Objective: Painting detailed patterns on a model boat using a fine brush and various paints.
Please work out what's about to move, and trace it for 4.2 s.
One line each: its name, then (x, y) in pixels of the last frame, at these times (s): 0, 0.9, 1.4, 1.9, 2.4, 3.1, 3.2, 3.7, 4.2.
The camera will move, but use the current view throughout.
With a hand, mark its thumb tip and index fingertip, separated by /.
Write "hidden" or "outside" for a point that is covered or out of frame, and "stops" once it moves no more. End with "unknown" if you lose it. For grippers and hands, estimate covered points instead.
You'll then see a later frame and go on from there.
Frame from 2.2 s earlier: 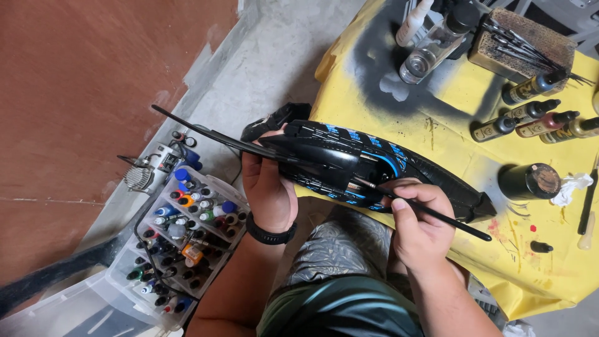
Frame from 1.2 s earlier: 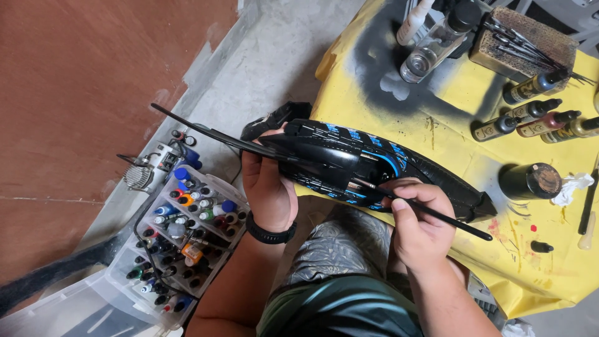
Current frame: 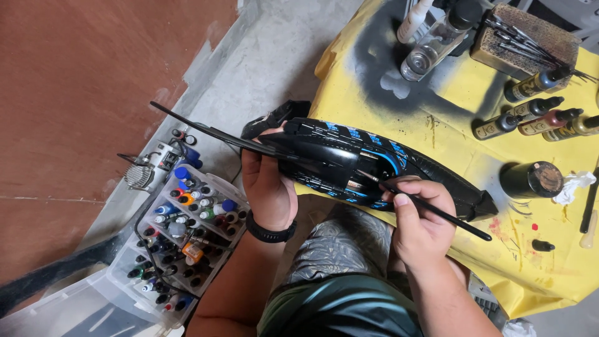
black model boat with blue markings: (366, 168) (380, 163) (384, 161) (374, 162) (373, 161) (373, 161) (368, 159) stops
fine black paintbrush: (424, 205) (470, 215) (461, 198) (436, 185) (430, 188) (428, 187) (424, 188) outside outside
left hand: (269, 144)/(274, 135) (277, 122)/(276, 117) (287, 122)/(287, 113) (283, 117)/(283, 109) (280, 120)/(281, 112) (278, 120)/(280, 112) (274, 119)/(278, 111) (266, 107)/(268, 107) (270, 106)/(274, 102)
right hand: (399, 198)/(402, 192) (447, 203)/(451, 194) (434, 185)/(439, 177) (408, 175)/(411, 171) (400, 178)/(402, 174) (399, 177)/(401, 174) (395, 178)/(396, 176) (597, 229)/outside (582, 196)/(579, 195)

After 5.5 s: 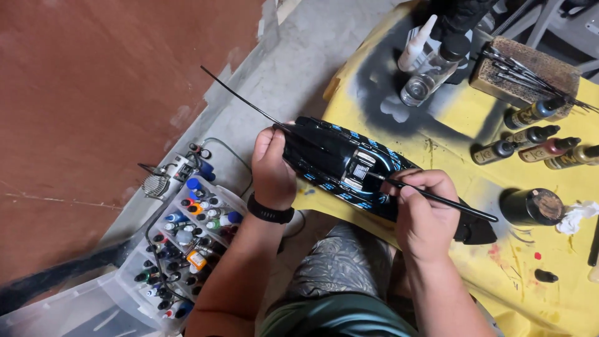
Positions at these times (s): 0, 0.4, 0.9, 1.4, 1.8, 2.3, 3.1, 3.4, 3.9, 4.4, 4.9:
fine black paintbrush: (432, 197) (419, 189) (420, 190) (415, 207) (419, 215) stops
left hand: (283, 125)/(287, 121) (282, 132)/(286, 127) (280, 131)/(286, 126) (275, 138)/(281, 132) (276, 147)/(278, 138) stops
right hand: (404, 189)/(409, 184) (391, 177)/(394, 172) (390, 178)/(392, 174) (391, 192)/(396, 190) (394, 205)/(400, 197) stops

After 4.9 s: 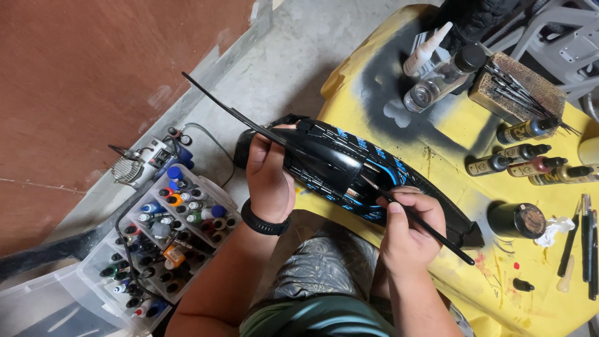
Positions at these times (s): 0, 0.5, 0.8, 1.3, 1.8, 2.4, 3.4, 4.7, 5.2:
black model boat with blue markings: (372, 183) (372, 182) (372, 182) (371, 181) (370, 181) (370, 181) (364, 181) (375, 166) (372, 148)
fine black paintbrush: (417, 220) (417, 221) (416, 221) (416, 223) (415, 224) (414, 225) (418, 218) (469, 268) (486, 293)
left hand: (282, 140)/(286, 132) (282, 140)/(286, 132) (282, 140)/(286, 131) (282, 139)/(285, 133) (281, 140)/(285, 132) (281, 139)/(286, 132) (283, 131)/(284, 128) (284, 108)/(293, 101) (301, 69)/(308, 67)
right hand: (393, 207)/(400, 200) (392, 208)/(398, 203) (391, 210)/(397, 205) (388, 213)/(395, 206) (386, 215)/(392, 208) (385, 216)/(392, 211) (390, 201)/(396, 200) (436, 257)/(446, 251) (469, 292)/(478, 283)

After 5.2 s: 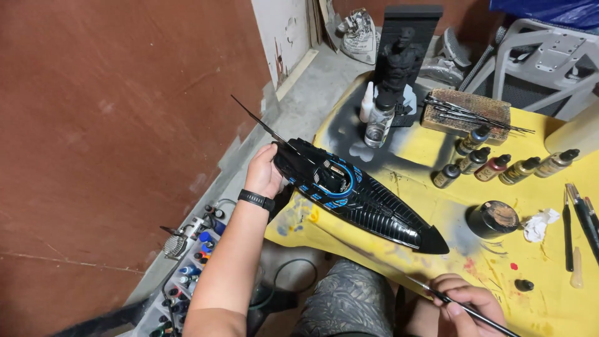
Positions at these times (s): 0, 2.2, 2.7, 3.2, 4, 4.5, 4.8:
black model boat with blue markings: (348, 192) (371, 221) (353, 199) (347, 191) stops
fine black paintbrush: (463, 307) hidden hidden (436, 330) outside outside outside
left hand: (272, 148)/(278, 145) (294, 131)/(294, 130) (289, 117)/(288, 120) (297, 120)/(301, 117) (296, 125)/(301, 123) (289, 125)/(296, 128) (275, 139)/(291, 140)

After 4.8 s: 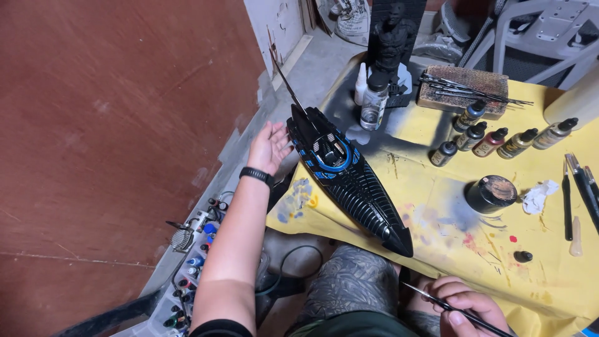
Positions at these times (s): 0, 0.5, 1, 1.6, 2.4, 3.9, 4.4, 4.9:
black model boat with blue markings: (343, 173) (343, 173) (339, 167) (341, 164) (343, 150) (319, 171) (317, 167) (323, 172)
fine black paintbrush: (459, 312) (473, 293) (391, 200) (387, 195) (401, 202) (413, 236) (404, 248) (420, 293)
left hand: (267, 123)/(284, 123) (287, 196)/(291, 179) (318, 219)/(322, 200) (325, 208)/(324, 194) (337, 205)/(322, 181) (335, 251)/(353, 222) (356, 230)/(340, 205) (315, 250)/(318, 194)
right hand: (450, 317)/(452, 304) (450, 285)/(444, 267) (350, 227)/(390, 183) (353, 218)/(384, 195) (360, 221)/(397, 197) (362, 267)/(405, 235) (356, 245)/(387, 243) (363, 305)/(399, 280)

